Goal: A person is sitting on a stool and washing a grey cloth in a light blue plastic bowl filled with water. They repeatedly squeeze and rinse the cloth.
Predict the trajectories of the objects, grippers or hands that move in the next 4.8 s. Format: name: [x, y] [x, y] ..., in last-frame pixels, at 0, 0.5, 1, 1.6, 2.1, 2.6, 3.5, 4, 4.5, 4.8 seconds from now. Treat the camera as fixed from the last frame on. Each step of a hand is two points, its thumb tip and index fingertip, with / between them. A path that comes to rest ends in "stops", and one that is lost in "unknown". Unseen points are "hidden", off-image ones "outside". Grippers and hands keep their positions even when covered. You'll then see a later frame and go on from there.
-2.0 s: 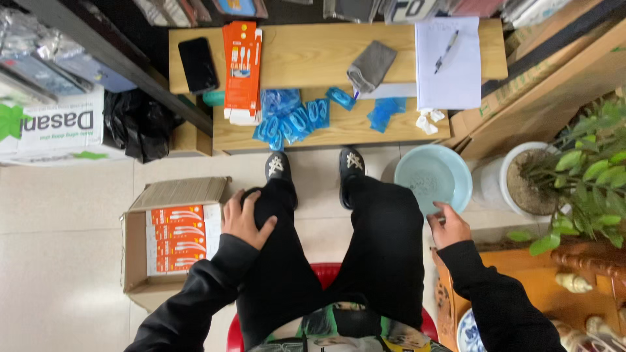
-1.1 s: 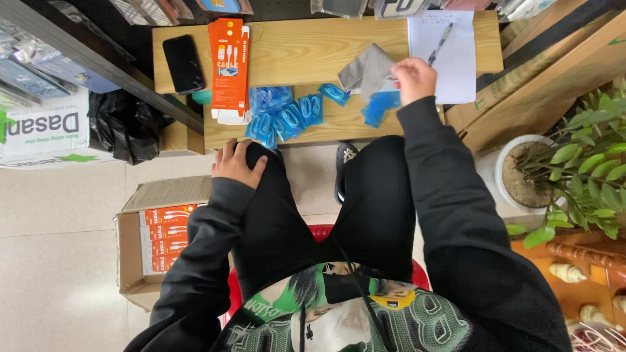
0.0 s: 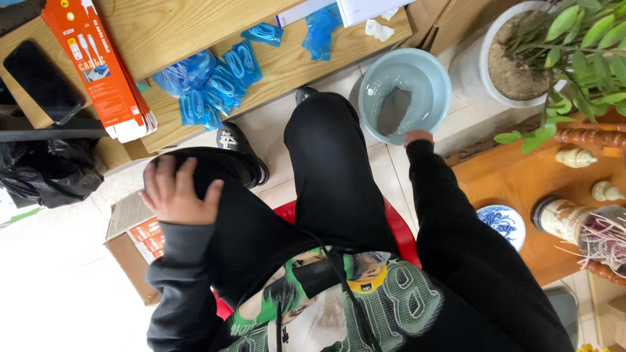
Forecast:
light blue plastic bowl: [405, 97] [405, 97] [405, 97] [412, 95] [421, 120] [426, 126] [221, 182] [223, 200] [243, 185] [236, 195]
left hand: [222, 190]/[195, 168] [260, 96]/[259, 101] [283, 127]/[281, 116] [265, 142]/[267, 132] [235, 153]/[236, 142] [214, 151]/[223, 138] [173, 161]/[151, 143] [186, 161]/[165, 140] [187, 174]/[170, 154] [215, 180]/[179, 160]
right hand: [403, 150]/[406, 144] [385, 170]/[382, 170] [396, 132]/[390, 139] [405, 136]/[405, 144] [434, 169]/[441, 167] [486, 171]/[486, 167] [322, 169]/[331, 149] [313, 195]/[320, 178] [289, 96]/[295, 76] [246, 80]/[285, 89]

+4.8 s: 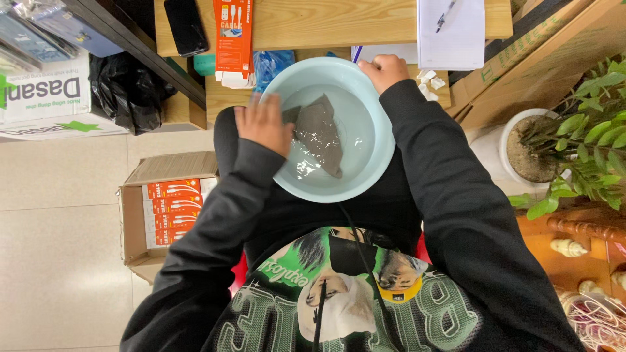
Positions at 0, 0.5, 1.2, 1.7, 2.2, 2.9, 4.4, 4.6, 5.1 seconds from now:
grey cloth: [317, 133] [317, 133] [317, 133] [317, 133] [317, 133] [317, 133] [325, 122] [327, 124] [316, 115]
left hand: [291, 131]/[277, 101] [479, 229]/[459, 224] outside/[458, 334] [303, 82]/[296, 63] [294, 67]/[280, 70] [295, 68]/[283, 74] [299, 106]/[298, 108] [303, 113]/[296, 112] [308, 113]/[304, 113]
right hand: [354, 61]/[383, 74] [362, 62]/[390, 65] [357, 63]/[366, 78] [364, 65]/[378, 82] [212, 210]/[232, 178] [247, 227]/[244, 217] [350, 97]/[350, 104] [354, 98]/[357, 100] [334, 105]/[334, 103]

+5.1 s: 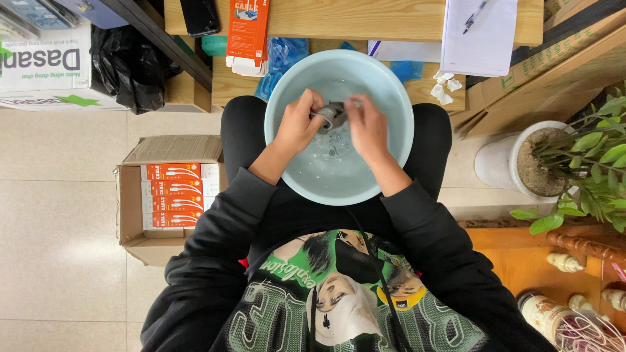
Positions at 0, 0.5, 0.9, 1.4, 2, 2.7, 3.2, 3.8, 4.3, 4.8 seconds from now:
grey cloth: [331, 115] [345, 123] [333, 133] [337, 130] [333, 130] [338, 139] [335, 136] [335, 138] [332, 136] [340, 140]
left hand: [322, 113]/[319, 113] [325, 130]/[320, 139] [316, 132]/[314, 118] [325, 134]/[311, 125] [314, 104]/[306, 105] [337, 104]/[344, 118] [326, 118]/[308, 111] [335, 102]/[341, 115] [329, 105]/[337, 123] [340, 109]/[348, 128]
right hand: [350, 106]/[349, 103] [372, 98]/[371, 90] [343, 127]/[345, 115] [351, 124]/[365, 117] [357, 117]/[363, 117] [341, 105]/[334, 115] [345, 119]/[354, 124] [340, 99]/[338, 117] [334, 107]/[325, 120] [345, 100]/[335, 114]

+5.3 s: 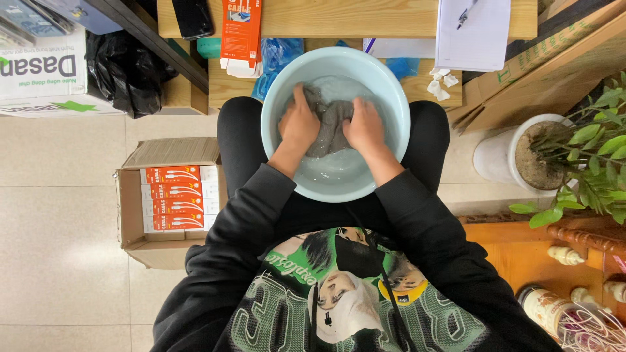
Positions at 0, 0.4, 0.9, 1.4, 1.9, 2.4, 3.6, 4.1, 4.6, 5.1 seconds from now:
grey cloth: [330, 124] [332, 122] [332, 115] [333, 120] [338, 118] [331, 137] [334, 136] [336, 141] [332, 146] [331, 113]
left hand: [311, 116]/[298, 88] [313, 107]/[303, 106] [328, 116]/[316, 105] [329, 102]/[321, 108] [341, 102]/[347, 113] [325, 92]/[334, 106] [332, 100]/[340, 115] [332, 97]/[339, 111] [326, 100]/[334, 114] [319, 108]/[301, 103]
right hand: [347, 123]/[355, 108] [354, 113]/[358, 103] [347, 101]/[357, 116] [339, 100]/[342, 117] [341, 84]/[336, 97] [330, 106]/[324, 120] [335, 92]/[331, 107] [336, 100]/[330, 113] [331, 103]/[326, 117] [348, 120]/[359, 96]

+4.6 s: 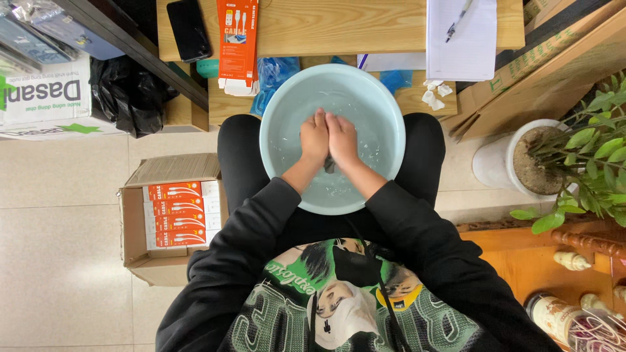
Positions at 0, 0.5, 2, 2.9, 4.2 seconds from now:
grey cloth: [330, 156] [328, 124] [326, 152] [328, 130] [335, 141]
left hand: [322, 112]/[330, 125] [315, 120]/[298, 116] [321, 105]/[328, 121] [309, 126]/[293, 108] [329, 113]/[337, 123]
right hand: [327, 115]/[322, 128] [345, 130]/[354, 106] [327, 114]/[319, 132] [339, 128]/[347, 121] [335, 107]/[328, 125]

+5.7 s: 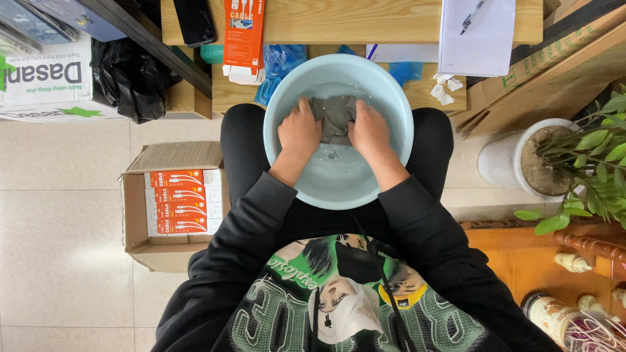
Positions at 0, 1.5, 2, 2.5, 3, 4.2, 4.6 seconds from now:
grey cloth: [335, 118] [336, 121] [340, 129] [335, 126] [331, 147] [330, 119] [348, 102]
left hand: [320, 126]/[302, 104] [329, 123]/[312, 107] [335, 125]/[311, 116] [316, 98]/[319, 100] [328, 105]/[335, 116] [315, 114]/[300, 102] [315, 103]/[320, 98]
right hand: [351, 128]/[362, 106] [358, 111]/[357, 95] [349, 116]/[359, 120] [340, 102]/[345, 120] [335, 106]/[331, 126] [344, 133]/[350, 134] [365, 78]/[372, 96]

